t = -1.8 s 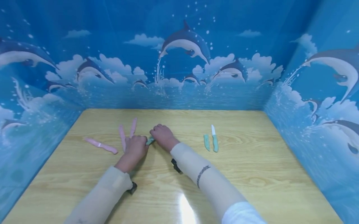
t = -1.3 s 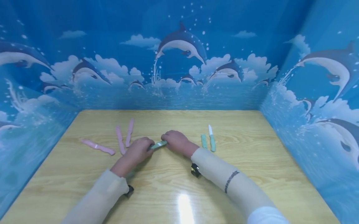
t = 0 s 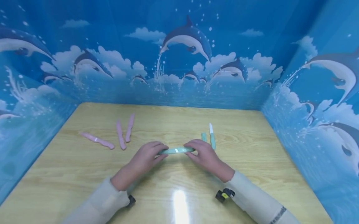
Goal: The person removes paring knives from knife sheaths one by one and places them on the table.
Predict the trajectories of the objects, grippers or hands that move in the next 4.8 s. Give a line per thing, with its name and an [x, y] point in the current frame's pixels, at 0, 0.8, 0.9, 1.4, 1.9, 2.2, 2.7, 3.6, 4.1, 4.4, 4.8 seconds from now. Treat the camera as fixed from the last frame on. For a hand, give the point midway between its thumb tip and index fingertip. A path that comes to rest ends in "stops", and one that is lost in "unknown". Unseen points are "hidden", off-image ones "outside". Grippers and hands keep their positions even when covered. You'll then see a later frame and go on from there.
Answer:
green paring knife: [176, 151] [176, 154] [175, 156] [172, 160] [173, 159] [173, 159] [173, 159] [171, 156] [171, 150] stops
green knife sheath: [186, 149] [183, 150] [182, 151] [180, 153] [181, 153] [182, 152] [182, 151] [178, 140] [171, 133] stops
left hand: [167, 153] [172, 159] [173, 159] [176, 159] [176, 161] [177, 161] [176, 160] [173, 152] [171, 145] stops
right hand: [184, 150] [183, 150] [182, 151] [180, 153] [182, 152] [182, 152] [182, 151] [184, 143] [178, 156] [173, 162] [171, 166]

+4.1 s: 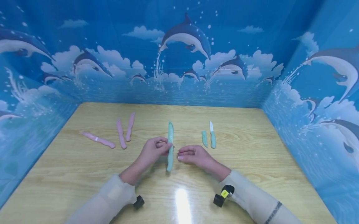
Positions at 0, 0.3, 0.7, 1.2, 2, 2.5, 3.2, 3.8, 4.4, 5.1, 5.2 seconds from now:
green paring knife: [171, 149] [171, 149] [172, 150] [172, 150] [177, 150] [176, 151] [176, 151] stops
green knife sheath: [171, 132] [170, 131] [170, 132] [161, 138] [164, 151] [165, 152] [166, 153] stops
left hand: [171, 144] [170, 144] [171, 145] [166, 140] [160, 149] [164, 150] [167, 155] stops
right hand: [178, 155] [173, 161] [171, 165] [180, 163] [192, 149] [191, 148] [191, 146] [182, 151] stops

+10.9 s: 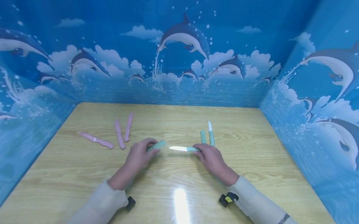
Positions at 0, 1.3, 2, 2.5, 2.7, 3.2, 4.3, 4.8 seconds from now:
green paring knife: [187, 149] [189, 148] [192, 145] [193, 145] [193, 144] [194, 140] [197, 136] [198, 134]
green knife sheath: [157, 146] [153, 147] [155, 149] [158, 150] [159, 149] [167, 146] [181, 141] [186, 139]
left hand: [158, 147] [153, 145] [155, 146] [158, 147] [159, 146] [166, 143] [180, 139] [184, 134]
right hand: [193, 150] [193, 152] [190, 153] [191, 152] [191, 151] [192, 146] [195, 141] [198, 135]

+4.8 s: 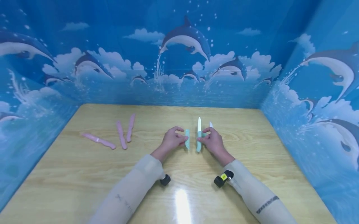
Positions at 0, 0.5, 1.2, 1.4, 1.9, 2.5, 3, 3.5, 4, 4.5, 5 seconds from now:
left hand: [185, 134] [188, 135] [189, 139] [189, 139] [188, 138] [169, 133] [161, 143] [142, 131] [133, 120] [131, 120] [130, 123]
right hand: [200, 136] [199, 137] [197, 136] [197, 136] [198, 137] [192, 140] [179, 146] [163, 146] [151, 144] [138, 143] [131, 142]

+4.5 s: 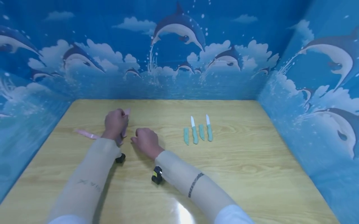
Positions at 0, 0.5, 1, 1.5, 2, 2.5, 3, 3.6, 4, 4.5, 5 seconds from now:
pink paring knife with sheath: [126, 123] [126, 123] [126, 122] [128, 121] [135, 118] [152, 123] [166, 142] [174, 148] [177, 146] stops
left hand: [125, 116] [124, 119] [126, 122] [127, 120] [135, 115] [152, 121] [163, 140] [160, 145] stops
right hand: [133, 139] [126, 138] [123, 137] [127, 136] [140, 136] [158, 147] [182, 162] [196, 154] [199, 146] stops

